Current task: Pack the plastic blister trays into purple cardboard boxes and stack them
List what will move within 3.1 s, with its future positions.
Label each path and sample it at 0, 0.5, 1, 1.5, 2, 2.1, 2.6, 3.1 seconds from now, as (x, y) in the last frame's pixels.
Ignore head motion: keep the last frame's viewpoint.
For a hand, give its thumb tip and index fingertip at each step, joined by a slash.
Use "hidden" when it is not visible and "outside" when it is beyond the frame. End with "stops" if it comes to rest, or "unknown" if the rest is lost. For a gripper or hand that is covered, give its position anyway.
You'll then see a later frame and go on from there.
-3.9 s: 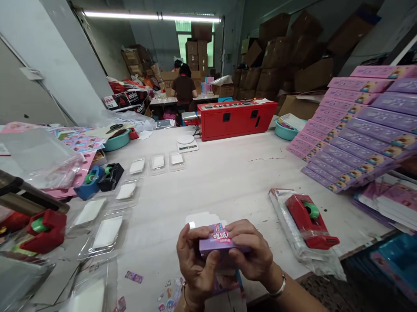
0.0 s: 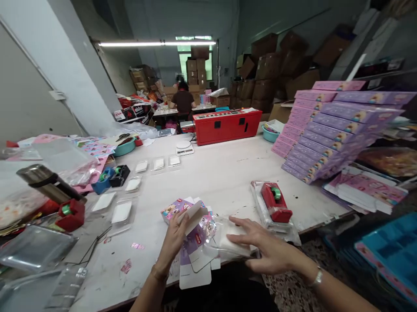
clear blister tray with white contents: (233, 236) (216, 238) (216, 237) (206, 230) (194, 221) (192, 223) hidden hidden
right hand: (253, 260)/(226, 239) (225, 267)/(210, 238) (219, 245)/(212, 240) (195, 220)/(206, 195) (206, 221)/(208, 210) (208, 229)/(203, 220) (208, 234)/(202, 227) (202, 240)/(202, 226)

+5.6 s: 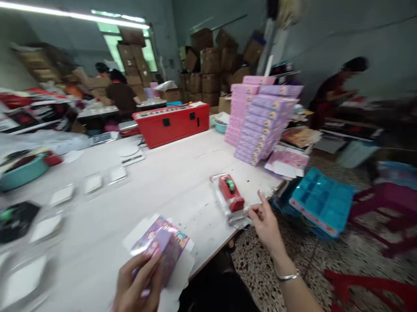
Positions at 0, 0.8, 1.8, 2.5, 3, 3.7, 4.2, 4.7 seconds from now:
purple cardboard box: (160, 256) (164, 244) (166, 237) (276, 77) (272, 90) stops
purple cardboard box: (160, 234) hidden hidden hidden hidden (161, 249) (152, 250) (140, 256)
left hand: (157, 264)/(158, 256) (134, 276)/(100, 268) (154, 254)/(163, 232) unknown
right hand: (246, 207)/(254, 188) (174, 233)/(195, 205) (164, 239)/(175, 211) (296, 76)/(293, 80) (306, 73)/(307, 78) (172, 236)/(173, 231) (162, 247)/(161, 242) (142, 238)/(149, 200)

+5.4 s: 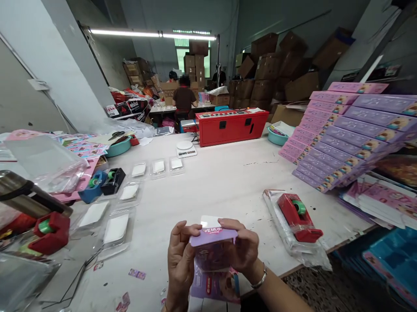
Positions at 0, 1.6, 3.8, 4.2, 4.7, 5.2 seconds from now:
purple cardboard box: (214, 245) (208, 229) (200, 243) (197, 235) (207, 243) (207, 244)
clear blister tray with white contents: (177, 163) (177, 163) (219, 181) (252, 261) (239, 264) (229, 256)
left hand: (188, 242)/(184, 226) (176, 218)/(167, 211) (215, 271)/(224, 257) (198, 235)/(203, 228) (219, 265)/(225, 252) (224, 266)/(229, 251)
right hand: (231, 244)/(227, 235) (220, 263)/(224, 215) (223, 194)/(217, 182) (277, 294)/(252, 270) (247, 294)/(225, 261) (236, 259)/(226, 253)

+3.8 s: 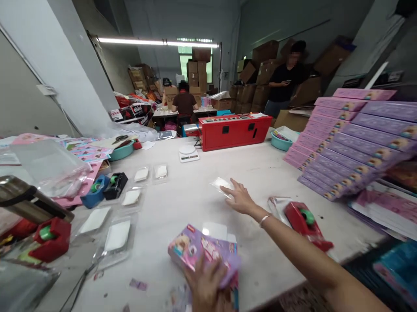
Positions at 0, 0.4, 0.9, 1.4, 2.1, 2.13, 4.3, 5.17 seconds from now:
purple cardboard box: (203, 253) (201, 245) (212, 254) (211, 254) (214, 254) (215, 254) hidden hidden
clear blister tray with white contents: (223, 186) outside (268, 296) (256, 295) (227, 292) (226, 289) hidden hidden
left hand: (219, 285)/(228, 269) (202, 245)/(207, 237) (225, 278)/(230, 264) (229, 279)/(233, 262) (198, 243)/(210, 232) (197, 242)/(211, 232) unknown
right hand: (227, 200)/(221, 188) outside/(260, 286) (254, 311)/(230, 274) (242, 271)/(231, 264) (218, 239)/(240, 209) (219, 238)/(237, 212) (320, 225)/(317, 236) (324, 246)/(330, 227)

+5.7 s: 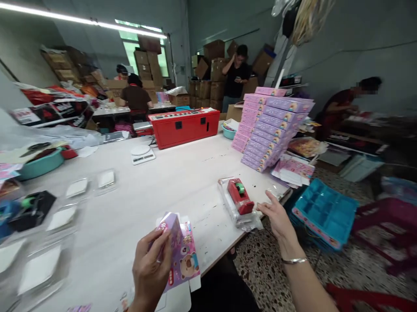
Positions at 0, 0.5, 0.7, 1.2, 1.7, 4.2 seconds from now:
purple cardboard box: (169, 243) (170, 239) (169, 240) (168, 235) (165, 233) (280, 92)
left hand: (168, 240)/(170, 231) (171, 239)/(169, 233) (170, 237)/(168, 230) (167, 240)/(172, 224) (137, 258)/(111, 249) (153, 249)/(145, 250)
right hand: (257, 204)/(265, 192) (261, 211)/(272, 197) (250, 204)/(256, 188) (173, 231)/(177, 198) (183, 220)/(200, 196) (222, 179)/(220, 177)

